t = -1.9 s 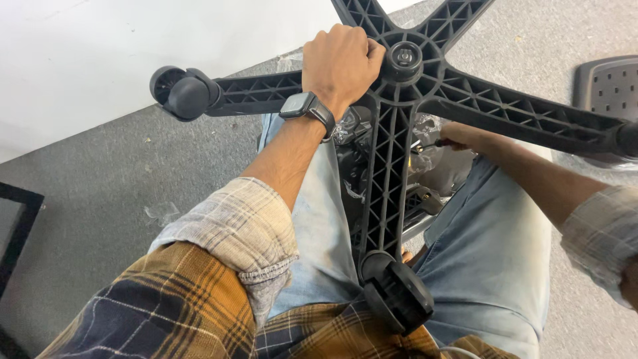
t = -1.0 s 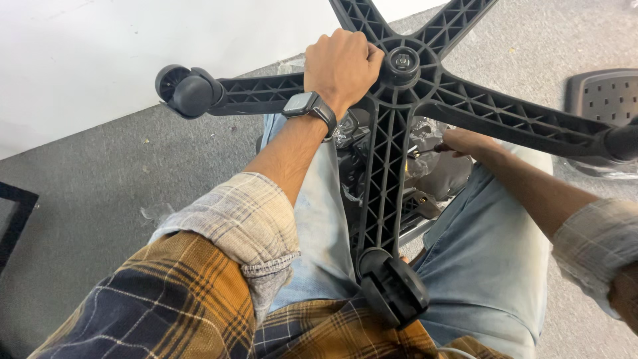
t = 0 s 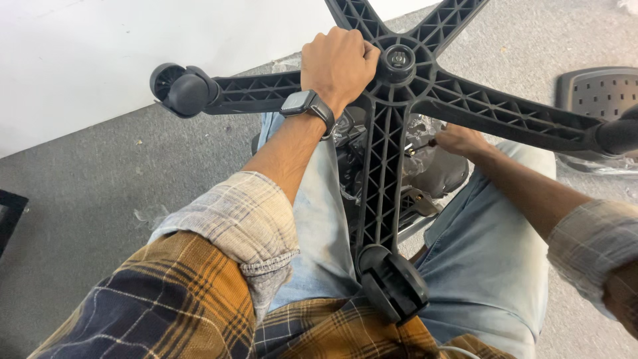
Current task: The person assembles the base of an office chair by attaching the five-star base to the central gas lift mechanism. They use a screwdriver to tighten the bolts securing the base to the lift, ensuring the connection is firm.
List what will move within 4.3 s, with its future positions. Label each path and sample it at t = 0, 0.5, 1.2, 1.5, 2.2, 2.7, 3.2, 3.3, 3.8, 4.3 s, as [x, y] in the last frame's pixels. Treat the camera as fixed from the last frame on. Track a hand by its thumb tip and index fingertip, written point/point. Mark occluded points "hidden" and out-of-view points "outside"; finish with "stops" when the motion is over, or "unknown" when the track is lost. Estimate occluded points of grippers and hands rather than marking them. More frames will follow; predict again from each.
right hand: [441, 135]/[444, 139] [435, 138]/[430, 139] [436, 139]/[442, 142] [437, 133]/[438, 132] [447, 110]/[445, 113] [438, 126]/[431, 124] [438, 113]/[440, 117] [440, 109]/[443, 121] [443, 123]/[433, 126] [443, 128]/[434, 121]

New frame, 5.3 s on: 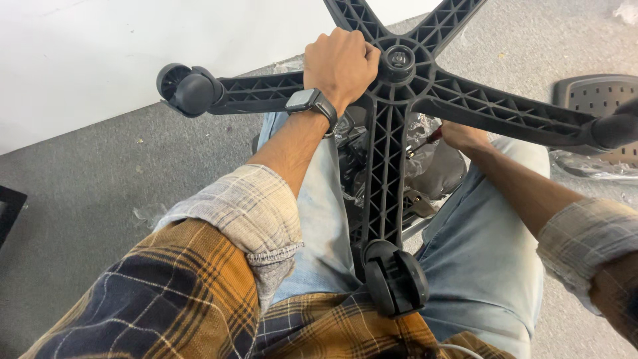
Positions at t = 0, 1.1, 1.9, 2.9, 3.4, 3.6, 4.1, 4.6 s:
right hand: [444, 111]/[442, 115] [443, 128]/[449, 127] [437, 138]/[425, 136] [432, 140]/[443, 130] [431, 141]/[433, 140] [426, 145]/[439, 138] [435, 143]/[437, 136] [440, 139]/[443, 151]

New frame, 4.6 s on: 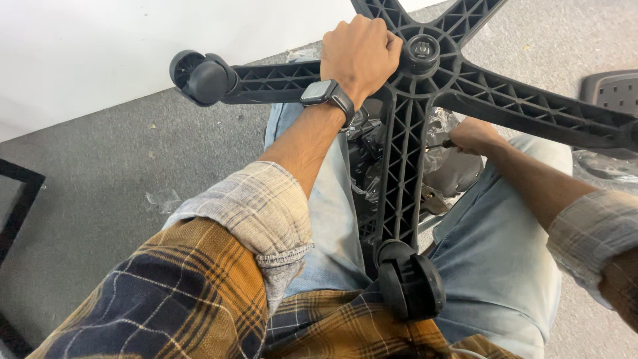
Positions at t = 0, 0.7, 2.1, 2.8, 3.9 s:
right hand: [453, 136]/[456, 149] [449, 143]/[452, 138] [448, 132]/[455, 136] [451, 137]/[461, 147] [449, 123]/[444, 132]

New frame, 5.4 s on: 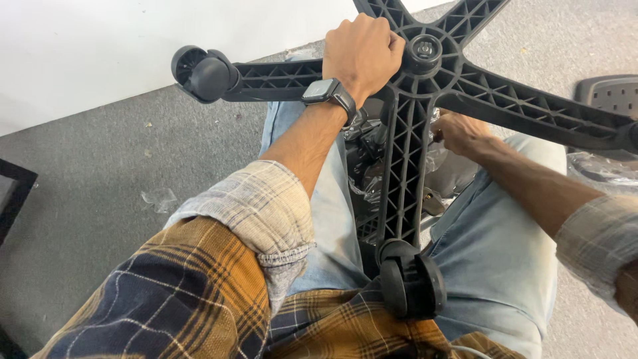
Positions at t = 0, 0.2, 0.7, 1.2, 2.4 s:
right hand: [447, 140]/[434, 135] [440, 136]/[446, 119] [442, 139]/[454, 140] [443, 130]/[454, 135] [453, 141]/[461, 151]

